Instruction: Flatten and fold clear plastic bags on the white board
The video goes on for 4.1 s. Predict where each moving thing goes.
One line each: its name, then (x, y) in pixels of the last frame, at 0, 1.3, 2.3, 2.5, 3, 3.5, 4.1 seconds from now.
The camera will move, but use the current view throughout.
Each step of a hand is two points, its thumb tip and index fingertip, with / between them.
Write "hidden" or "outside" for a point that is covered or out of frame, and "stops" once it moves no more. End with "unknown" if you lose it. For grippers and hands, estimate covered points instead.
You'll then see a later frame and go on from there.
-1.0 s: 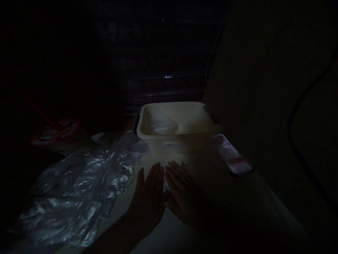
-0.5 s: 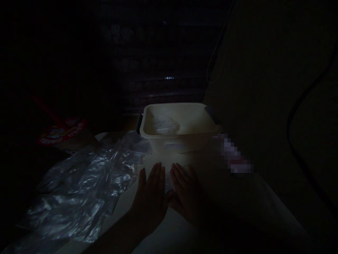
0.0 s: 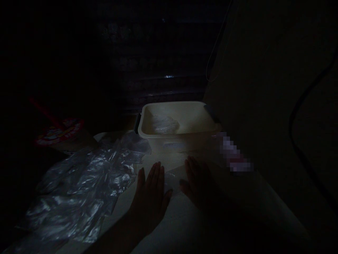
clear plastic bag: (173, 183) (179, 193) (178, 192) (179, 198) (177, 176) (178, 177) (178, 179)
left hand: (170, 193)/(165, 170) (173, 194)/(173, 170) (178, 183)/(181, 185) (181, 189)/(182, 193) (174, 174)/(176, 168) (174, 174)/(176, 171) (170, 173)/(170, 174)
right hand: (180, 183)/(185, 164) (181, 176)/(184, 177) (185, 173)/(182, 163) (185, 165)/(182, 165) (182, 171)/(184, 176) (183, 177)/(183, 177) (187, 173)/(191, 179)

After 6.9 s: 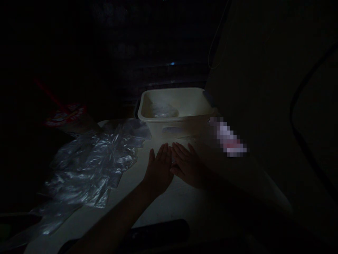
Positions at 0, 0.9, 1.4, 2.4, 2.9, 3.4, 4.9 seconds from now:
clear plastic bag: (172, 162) (180, 162) (178, 160) (177, 157) (171, 90) (160, 106) (164, 110)
left hand: (173, 166)/(171, 150) (170, 155)/(170, 142) (170, 155)/(167, 163) (153, 144)/(149, 135) (157, 145)/(145, 129) (157, 144)/(147, 129) (143, 143)/(142, 137)
right hand: (170, 169)/(170, 151) (184, 153)/(184, 154) (185, 149)/(182, 146) (184, 152)/(186, 156) (181, 92)/(188, 100) (164, 105)/(166, 103) (177, 144)/(173, 145)

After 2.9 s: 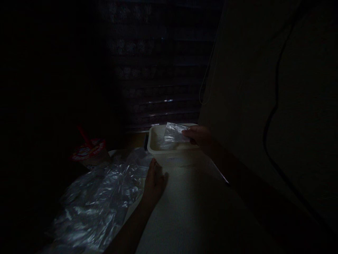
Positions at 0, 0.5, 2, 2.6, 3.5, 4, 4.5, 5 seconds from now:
clear plastic bag: (176, 133) (166, 140) stops
clear plastic bag: hidden hidden (143, 161) (147, 164) (173, 177) (176, 181) (174, 196) (179, 201)
left hand: (163, 175)/(153, 160) (162, 174)/(154, 159) (150, 172)/(148, 166) (151, 173)/(151, 174) (158, 180)/(161, 176) (158, 194)/(163, 189) (161, 210)/(165, 207) (158, 236)/(171, 224)
right hand: (183, 131)/(189, 138) (167, 137)/(170, 136) (180, 174)/(176, 174) (181, 173)/(177, 174) (183, 170)/(183, 176) (188, 163)/(190, 172) (180, 181)/(178, 184) (185, 170)/(187, 178)

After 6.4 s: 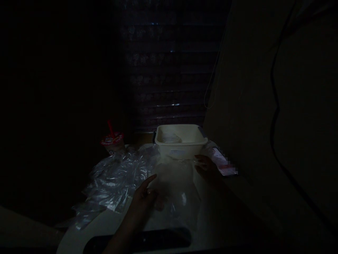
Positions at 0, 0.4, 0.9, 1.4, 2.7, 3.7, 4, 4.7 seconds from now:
clear plastic bag: (177, 189) (178, 186) (180, 183) (169, 191) (181, 183) (177, 189) (175, 190) (172, 193)
left hand: (159, 190)/(156, 175) (164, 180)/(154, 168) (178, 203)/(174, 184) (161, 180)/(165, 183) (158, 199)/(164, 196) (189, 227)/(190, 202) (189, 247)/(193, 214) outside/(195, 224)
right hand: (194, 166)/(194, 158) (179, 213)/(173, 192) (188, 172)/(182, 181) (194, 187)/(188, 160) (203, 210)/(196, 206) (201, 210)/(192, 195) (197, 195)/(192, 183) (172, 182)/(169, 173)

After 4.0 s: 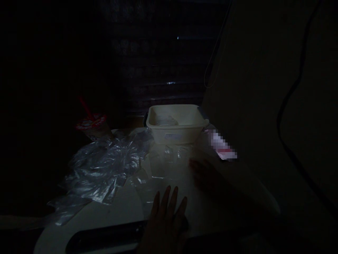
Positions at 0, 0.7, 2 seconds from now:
left hand: (184, 232)/(189, 201) (190, 249)/(191, 211) (198, 236)/(201, 212)
right hand: (194, 181)/(188, 168) (167, 169)/(163, 159) (199, 157)/(198, 158)

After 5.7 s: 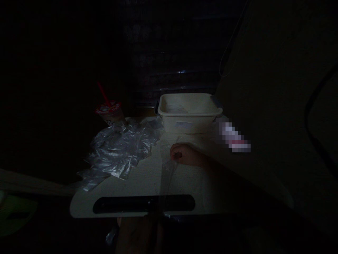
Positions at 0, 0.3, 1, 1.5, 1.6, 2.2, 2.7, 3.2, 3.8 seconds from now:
clear plastic bag: (177, 174) (179, 171) (181, 170) (183, 171) (182, 171) (183, 168) (183, 171) (181, 171) (181, 171)
right hand: (176, 160)/(172, 162) (188, 150)/(175, 150) (169, 202)/(158, 175) (177, 161)/(171, 148) (184, 152)/(180, 143) (206, 151)/(207, 152) (193, 144)/(193, 143) (186, 147)/(184, 139) (186, 148)/(183, 140)

